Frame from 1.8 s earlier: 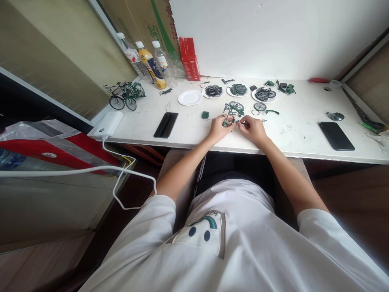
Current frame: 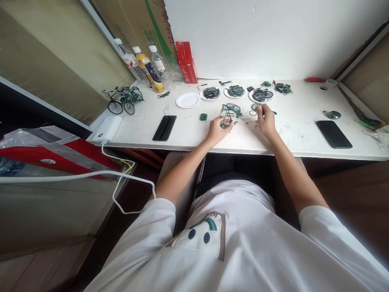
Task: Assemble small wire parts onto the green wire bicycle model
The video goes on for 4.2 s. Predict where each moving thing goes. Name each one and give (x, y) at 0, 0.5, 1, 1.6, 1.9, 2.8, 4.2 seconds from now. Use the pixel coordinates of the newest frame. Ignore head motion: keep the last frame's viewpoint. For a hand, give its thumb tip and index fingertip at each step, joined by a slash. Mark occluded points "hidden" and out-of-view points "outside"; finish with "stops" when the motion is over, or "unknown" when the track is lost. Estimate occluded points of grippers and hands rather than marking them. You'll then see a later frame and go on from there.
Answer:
thin black wire loop: (253, 113) (253, 113) (252, 116) (252, 116) (252, 117) (244, 125) hidden
small thin screwdriver: (263, 112) (257, 121) (257, 120) (256, 120) (256, 119) (246, 120) (243, 123)
right hand: (259, 105)/(254, 111) (251, 119)/(253, 115) (253, 119)/(252, 119) (253, 119)/(252, 119) (252, 118)/(252, 119) (245, 120)/(244, 122) (238, 121)/(234, 122)

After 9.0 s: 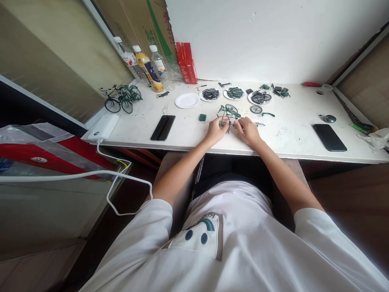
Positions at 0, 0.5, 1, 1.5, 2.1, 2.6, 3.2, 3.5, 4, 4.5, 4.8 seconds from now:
small thin screwdriver: (239, 124) (239, 125) (239, 126) (239, 126) (239, 126) (239, 124) (240, 122) (243, 115) hidden hidden hidden
right hand: (234, 122)/(237, 130) (234, 124)/(238, 127) (233, 125)/(238, 126) (233, 125)/(237, 126) (232, 125)/(236, 126) (234, 124)/(234, 124) (242, 125)/(236, 120) (238, 125)/(238, 124) (238, 127)/(240, 125) (237, 127)/(243, 126) (240, 126)/(244, 128)

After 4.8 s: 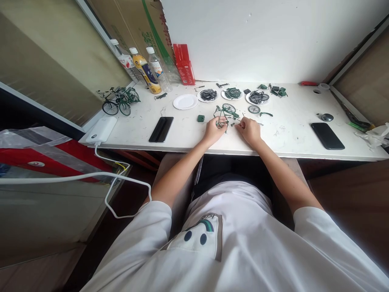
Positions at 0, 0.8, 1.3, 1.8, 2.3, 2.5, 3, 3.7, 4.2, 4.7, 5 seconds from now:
small thin screwdriver: hidden (245, 112) (243, 113) (241, 114) (239, 121) (238, 123) (237, 124) stops
left hand: (227, 125)/(227, 120) (227, 125)/(227, 121) (228, 125)/(227, 121) (229, 125)/(228, 121) (232, 124)/(230, 122) stops

